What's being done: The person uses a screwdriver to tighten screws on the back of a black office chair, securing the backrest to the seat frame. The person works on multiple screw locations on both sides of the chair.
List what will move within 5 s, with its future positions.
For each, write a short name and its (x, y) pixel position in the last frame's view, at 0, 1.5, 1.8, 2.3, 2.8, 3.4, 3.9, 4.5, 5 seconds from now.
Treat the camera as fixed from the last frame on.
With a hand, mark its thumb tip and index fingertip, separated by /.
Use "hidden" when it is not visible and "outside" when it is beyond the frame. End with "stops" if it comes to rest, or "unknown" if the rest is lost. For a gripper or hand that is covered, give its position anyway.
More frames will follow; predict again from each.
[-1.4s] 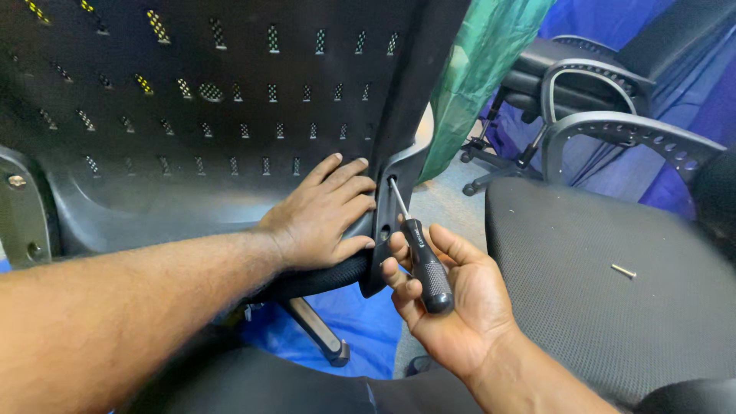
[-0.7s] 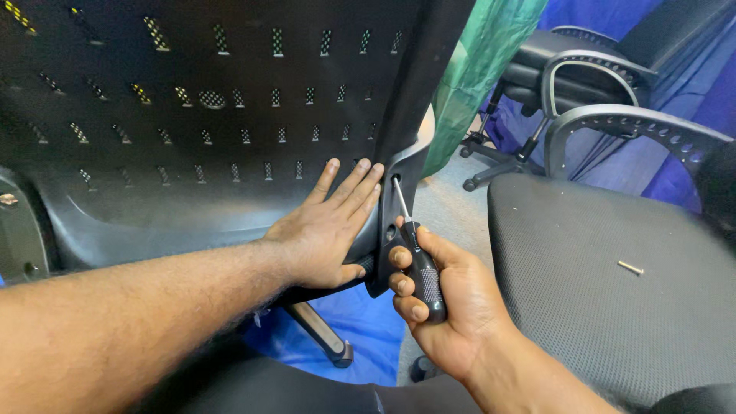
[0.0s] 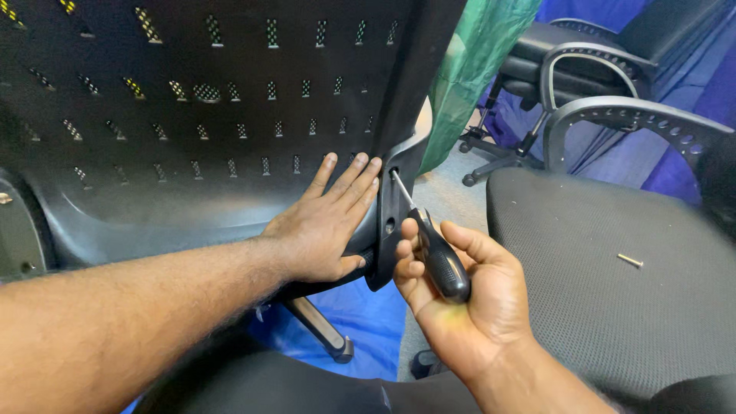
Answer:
black-handled screwdriver: (432, 243) (410, 226) (428, 233) (402, 227) (424, 230) (414, 214) (428, 228) (450, 216) (434, 218)
left hand: (359, 264)/(375, 181) (348, 262)/(377, 183) (348, 263)/(376, 184) (344, 263)/(373, 183) (346, 262)/(375, 182) (342, 259)/(374, 181) stops
right hand: (451, 233)/(420, 228) (401, 236)/(400, 222) (454, 232)/(415, 229) (393, 241)/(389, 223) (439, 209)/(409, 214) (405, 225)/(411, 199) (448, 207)/(405, 214) (522, 215)/(458, 225) (444, 224)/(439, 231)

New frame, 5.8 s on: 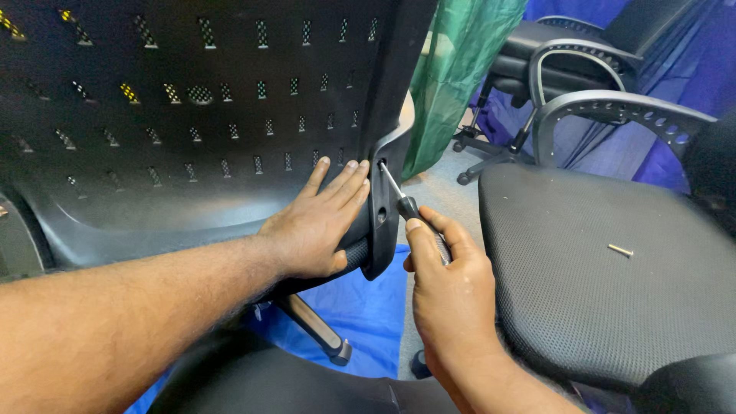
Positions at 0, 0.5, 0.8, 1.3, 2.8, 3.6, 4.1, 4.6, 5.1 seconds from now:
black-handled screwdriver: (413, 214) (430, 212) (410, 219) (406, 214) (405, 205) (413, 214) (417, 220) (427, 216) (403, 213)
right hand: (413, 227)/(415, 215) (477, 196)/(433, 205) (425, 209)/(409, 233) (390, 220)/(393, 213) (407, 214)/(406, 219) (412, 222)/(414, 210) (435, 216)/(413, 233) (481, 194)/(425, 209) (398, 223)/(395, 213)

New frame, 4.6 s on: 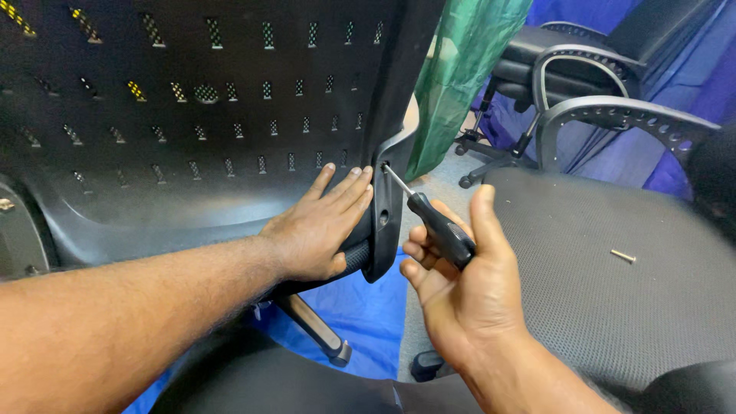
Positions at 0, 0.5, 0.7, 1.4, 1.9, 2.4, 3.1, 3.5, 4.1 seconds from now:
black-handled screwdriver: (431, 219) (407, 215) (410, 218) (413, 225) (430, 218) (436, 218) (422, 217) (420, 216) (428, 220)
right hand: (486, 197)/(428, 212) (402, 224)/(398, 215) (417, 205)/(399, 213) (404, 259)/(415, 218) (466, 200)/(420, 206) (504, 195)/(444, 209) (452, 203)/(425, 206) (436, 217)/(419, 211) (473, 208)/(434, 213)

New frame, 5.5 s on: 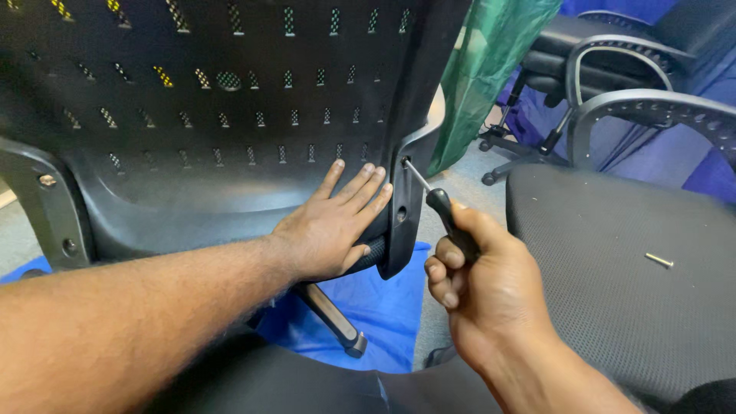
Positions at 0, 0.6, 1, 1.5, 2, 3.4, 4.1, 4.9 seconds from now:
black-handled screwdriver: (444, 210) (445, 215) (449, 210) (448, 218) (456, 212) (450, 221) (438, 227) (429, 229)
right hand: (462, 206)/(455, 229) (477, 191)/(446, 216) (508, 192)/(455, 206) (492, 208)/(434, 220) (540, 192)/(461, 198) (509, 217)/(453, 231) (431, 211)/(397, 206) (436, 214)/(415, 219)

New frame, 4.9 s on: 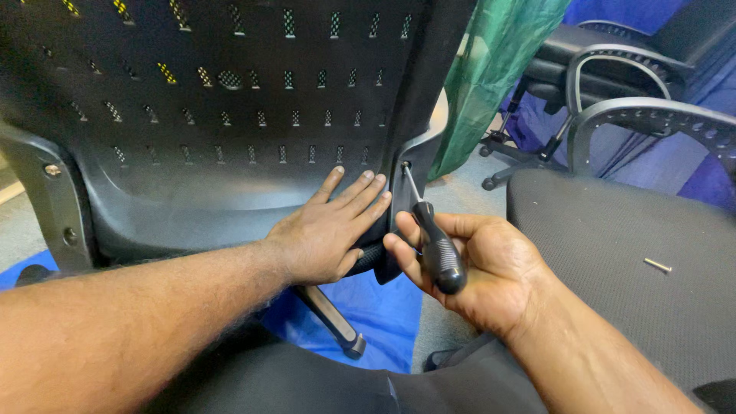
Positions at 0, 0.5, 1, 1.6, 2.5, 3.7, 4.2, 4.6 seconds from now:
black-handled screwdriver: (431, 233) (430, 235) (432, 237) (422, 240) (415, 285) (423, 288) (423, 288) (432, 283)
right hand: (439, 219)/(418, 224) (443, 217)/(412, 219) (428, 197)/(414, 223) (419, 202)/(408, 221) (417, 254)/(399, 273) (436, 268)/(398, 271) (426, 263)/(415, 270) (438, 255)/(411, 253)

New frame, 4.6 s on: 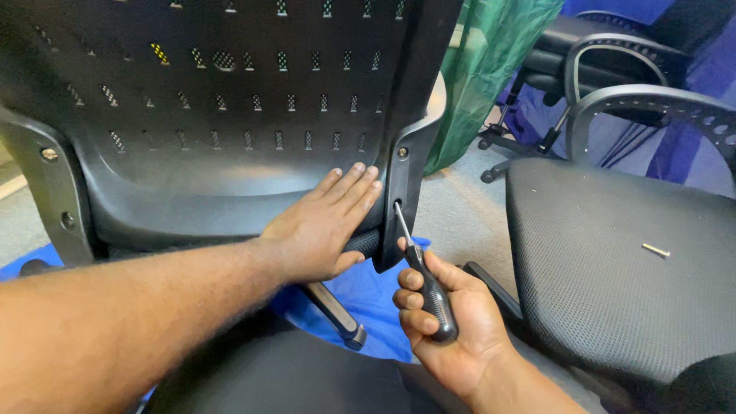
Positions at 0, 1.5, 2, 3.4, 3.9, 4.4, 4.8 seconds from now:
black-handled screwdriver: (423, 275) (415, 262) (412, 265) (411, 258) (415, 264) (405, 257) (406, 252)
black office chair with perforated backrest: (233, 132) (230, 191) (227, 185) (227, 185) (227, 192) stops
left hand: (359, 255)/(371, 179) (385, 139)/(398, 109) (386, 160)/(385, 116) stops
right hand: (429, 248)/(402, 246) (439, 246)/(405, 250) (414, 252)/(391, 268) (419, 236)/(406, 250) (430, 255)/(421, 268) (399, 262)/(397, 249) (405, 248)/(408, 238)

